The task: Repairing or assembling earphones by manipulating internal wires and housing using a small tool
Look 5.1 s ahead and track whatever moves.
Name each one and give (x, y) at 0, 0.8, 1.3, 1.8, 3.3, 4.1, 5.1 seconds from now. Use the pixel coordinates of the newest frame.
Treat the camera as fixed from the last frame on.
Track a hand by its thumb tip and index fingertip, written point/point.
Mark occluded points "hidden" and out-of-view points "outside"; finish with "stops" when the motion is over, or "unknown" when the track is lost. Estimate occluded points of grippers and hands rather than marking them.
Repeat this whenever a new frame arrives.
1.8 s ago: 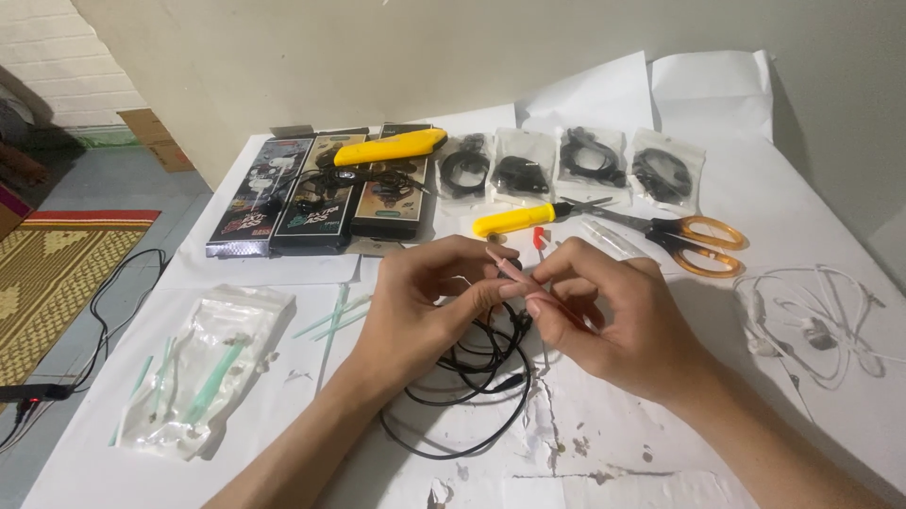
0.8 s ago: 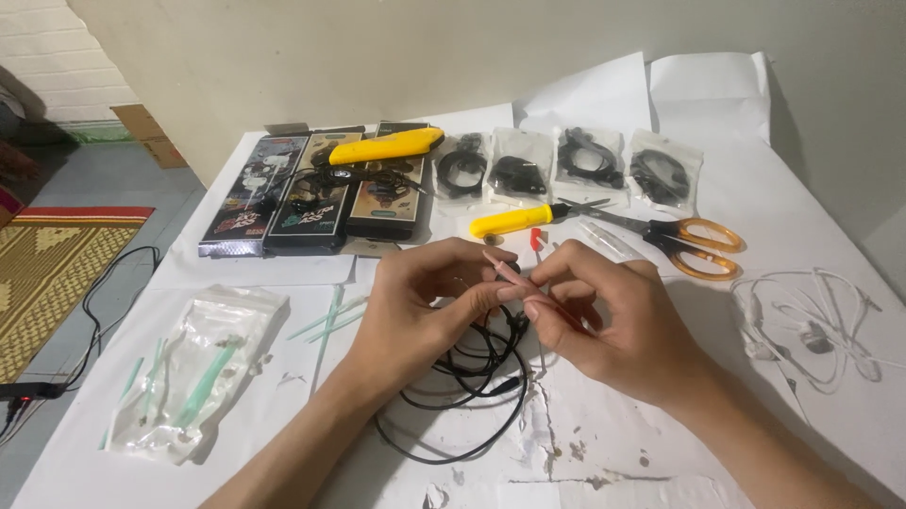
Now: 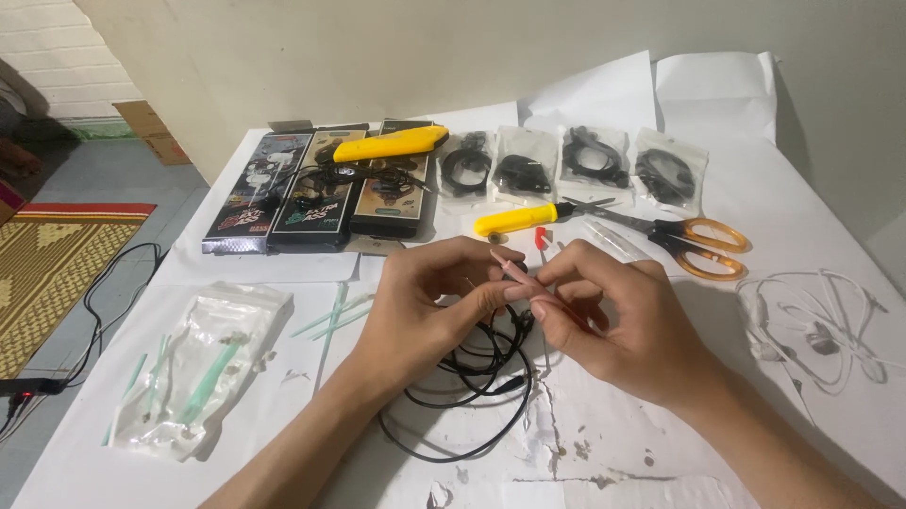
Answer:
black wired earphones: (467, 372) (469, 371) (468, 369) (468, 366) (466, 367) (466, 364) (493, 373)
pink pen-shaped tool: (542, 291) (559, 300) (581, 306) (592, 300) (560, 296) (572, 306) (614, 278)
left hand: (522, 288)/(520, 277) (525, 288)/(520, 274) (515, 285)/(511, 261) (515, 280)/(516, 256) (507, 279)/(509, 256) (513, 306)/(516, 261) (520, 319)/(531, 282)
right hand: (535, 312)/(535, 303) (540, 310)/(542, 299) (538, 305)/(537, 298) (536, 300)/(536, 293) (533, 306)/(530, 302) (542, 328)/(542, 327) (533, 298)/(537, 290)

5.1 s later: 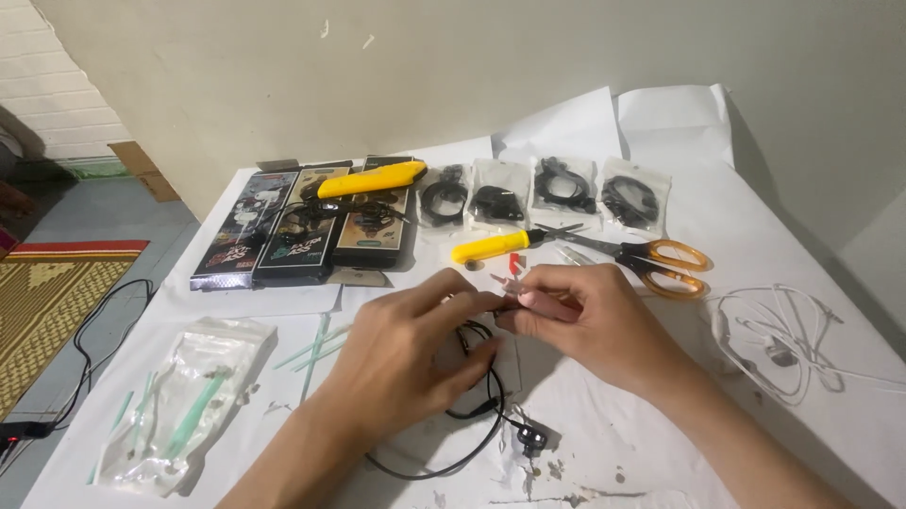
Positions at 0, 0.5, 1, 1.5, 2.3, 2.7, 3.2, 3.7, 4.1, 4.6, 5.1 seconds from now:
black wired earphones: (467, 396) (470, 386) (464, 382) (459, 382) (463, 363) (463, 366) (463, 371) (461, 375) (461, 377) (456, 380) (452, 383)
pink pen-shaped tool: (544, 303) (624, 232) (581, 237) (550, 348) (550, 348) (550, 348) (550, 348) (550, 348) (550, 348) (550, 348) (534, 370)
clear plastic pen-like tool: (576, 259) (576, 259) hidden hidden (545, 271) (521, 287) (521, 285) (605, 242) (591, 256) (590, 262) (590, 269)
left hand: (491, 342)/(500, 306) (476, 317)/(473, 298) (468, 301)/(467, 285) (472, 305)/(466, 289) (467, 294)/(453, 282) (469, 304)/(456, 292) (477, 314)/(464, 298) (482, 316)/(465, 300) (484, 319)/(468, 304) stops
right hand: (508, 321)/(511, 314) (576, 256)/(583, 242) (577, 262)/(569, 232) (520, 312)/(531, 287) (529, 286)/(516, 266) (512, 312)/(484, 289) (512, 313)/(484, 284) (592, 249)/(585, 233) (578, 268)/(577, 248) (559, 277)/(560, 280) (522, 354)/(559, 347)

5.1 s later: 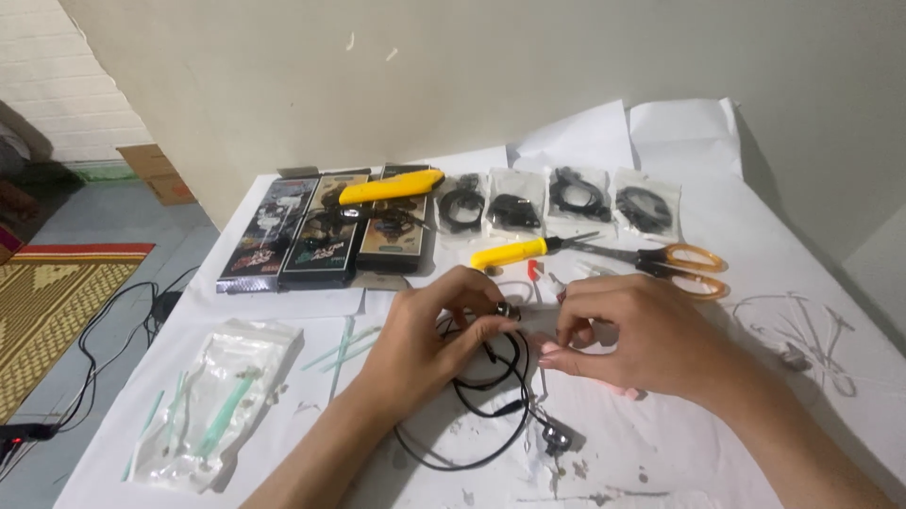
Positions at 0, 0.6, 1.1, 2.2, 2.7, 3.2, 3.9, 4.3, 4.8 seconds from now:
black wired earphones: (478, 385) (481, 379) (479, 365) (485, 373) (483, 377) (484, 373) (480, 374) stops
pink pen-shaped tool: (583, 368) (598, 317) (600, 305) (574, 289) (552, 300) (554, 304) (545, 298) (557, 287) (556, 299)
left hand: (514, 325)/(497, 309) (498, 306)/(497, 285) (492, 300)/(475, 286) (508, 325)/(498, 298) (506, 318)/(499, 296) (498, 315)/(511, 278) (499, 314)/(503, 277) (505, 317)/(508, 291) (505, 324)/(503, 297)
right hand: (542, 358)/(579, 351) (546, 327)/(577, 334) (557, 330)/(546, 309) (531, 314)/(537, 332) (524, 318)/(524, 322) (525, 327)/(509, 310) (521, 330)/(520, 324) (530, 314)/(526, 311) (530, 313)/(529, 313)

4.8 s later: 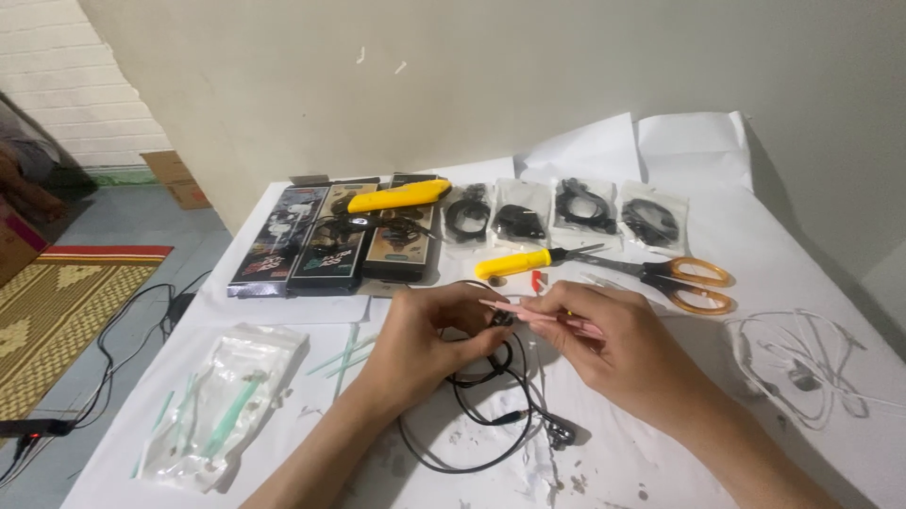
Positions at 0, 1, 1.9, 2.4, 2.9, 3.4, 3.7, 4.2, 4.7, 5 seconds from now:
left hand: (508, 336)/(507, 309) (506, 345)/(510, 321) (500, 341)/(501, 319) (502, 342)/(504, 322) (502, 342)/(508, 322) (500, 334)/(523, 317) (508, 337)/(521, 322) (512, 336)/(522, 320) (515, 343)/(515, 324) (511, 335)/(507, 330)

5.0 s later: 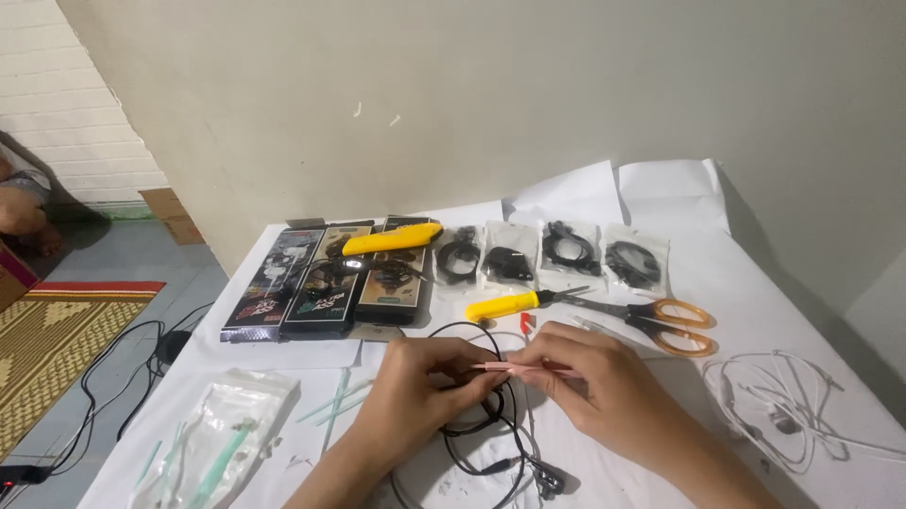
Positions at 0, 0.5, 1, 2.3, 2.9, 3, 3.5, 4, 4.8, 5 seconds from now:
pink pen-shaped tool: (529, 369) (532, 363) (531, 370) (532, 365) (533, 365) (532, 365) (528, 367) (528, 373) (507, 374) (514, 367)
left hand: (502, 378)/(499, 372) (490, 373)/(506, 351) (492, 376)/(494, 356) (504, 392)/(488, 371) (501, 391)/(491, 369) (500, 392)/(494, 366) (503, 389)/(499, 364) (500, 391)/(491, 366) (495, 390)/(490, 376) (494, 389)/(487, 375)

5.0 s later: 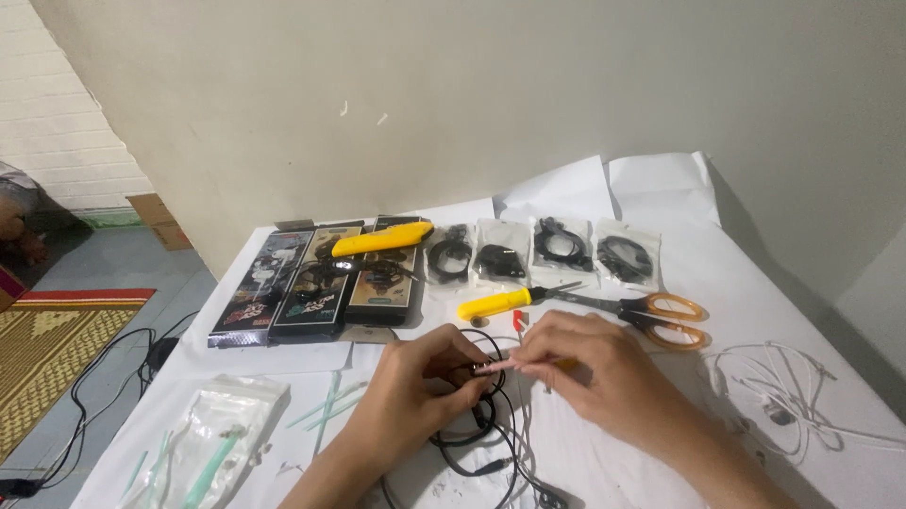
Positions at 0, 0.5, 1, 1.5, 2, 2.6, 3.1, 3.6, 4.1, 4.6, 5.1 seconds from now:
right hand: (517, 365)/(515, 369) (507, 384)/(507, 382) (519, 371)/(511, 364) (512, 376)/(502, 371) (510, 381)/(502, 378) (512, 378)/(501, 375) (514, 379)/(501, 373) (523, 369)/(505, 360) stops

